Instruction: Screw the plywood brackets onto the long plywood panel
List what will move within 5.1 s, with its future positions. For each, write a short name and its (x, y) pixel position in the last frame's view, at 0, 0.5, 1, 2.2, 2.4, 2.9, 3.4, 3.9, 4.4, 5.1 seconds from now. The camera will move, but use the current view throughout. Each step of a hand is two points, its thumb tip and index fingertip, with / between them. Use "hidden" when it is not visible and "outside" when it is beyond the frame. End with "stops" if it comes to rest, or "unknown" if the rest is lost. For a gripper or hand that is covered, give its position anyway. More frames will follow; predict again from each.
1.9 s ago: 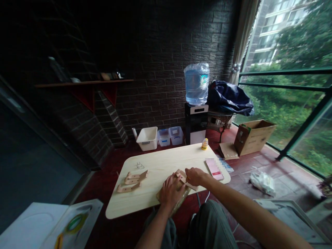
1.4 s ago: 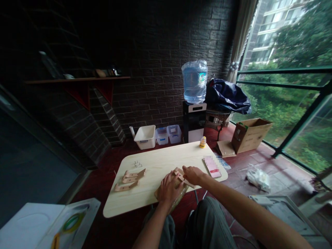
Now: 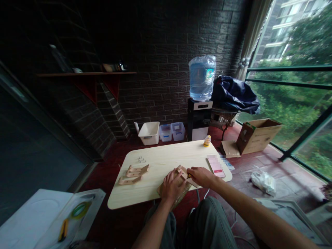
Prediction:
right hand: (192, 178)/(189, 176) (193, 177)/(189, 176) (194, 176)/(192, 175) (188, 176)/(186, 166) (189, 177)/(189, 168) stops

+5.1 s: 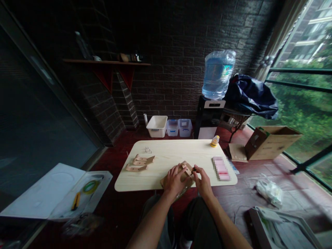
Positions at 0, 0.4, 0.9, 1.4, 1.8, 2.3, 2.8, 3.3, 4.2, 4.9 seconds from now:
yellow and black screwdriver: (193, 170) (193, 170) (193, 171) (194, 171) (195, 171) (193, 172) (195, 171) (193, 170) (215, 173) (201, 172)
left hand: (187, 178)/(187, 168) (188, 178)/(187, 168) (187, 178)/(187, 168) (187, 178)/(187, 168) (187, 178)/(186, 168) (186, 178)/(186, 167) (187, 177)/(186, 167) (185, 177)/(185, 167) (186, 175)/(182, 165) (180, 171)/(174, 164)
right hand: (195, 174)/(194, 167) (195, 174)/(194, 167) (195, 175)/(194, 167) (195, 175)/(195, 167) (195, 175)/(196, 166) (195, 176)/(193, 168) (195, 175)/(193, 166) (193, 174)/(193, 165) (214, 175)/(224, 174) (200, 177)/(205, 170)

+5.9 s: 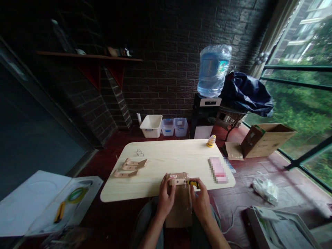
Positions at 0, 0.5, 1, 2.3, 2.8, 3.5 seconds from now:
right hand: (193, 187)/(193, 179) (190, 184)/(186, 182) (190, 188)/(188, 179) (187, 186)/(186, 183) (188, 189)/(186, 181) (187, 190)/(184, 185)

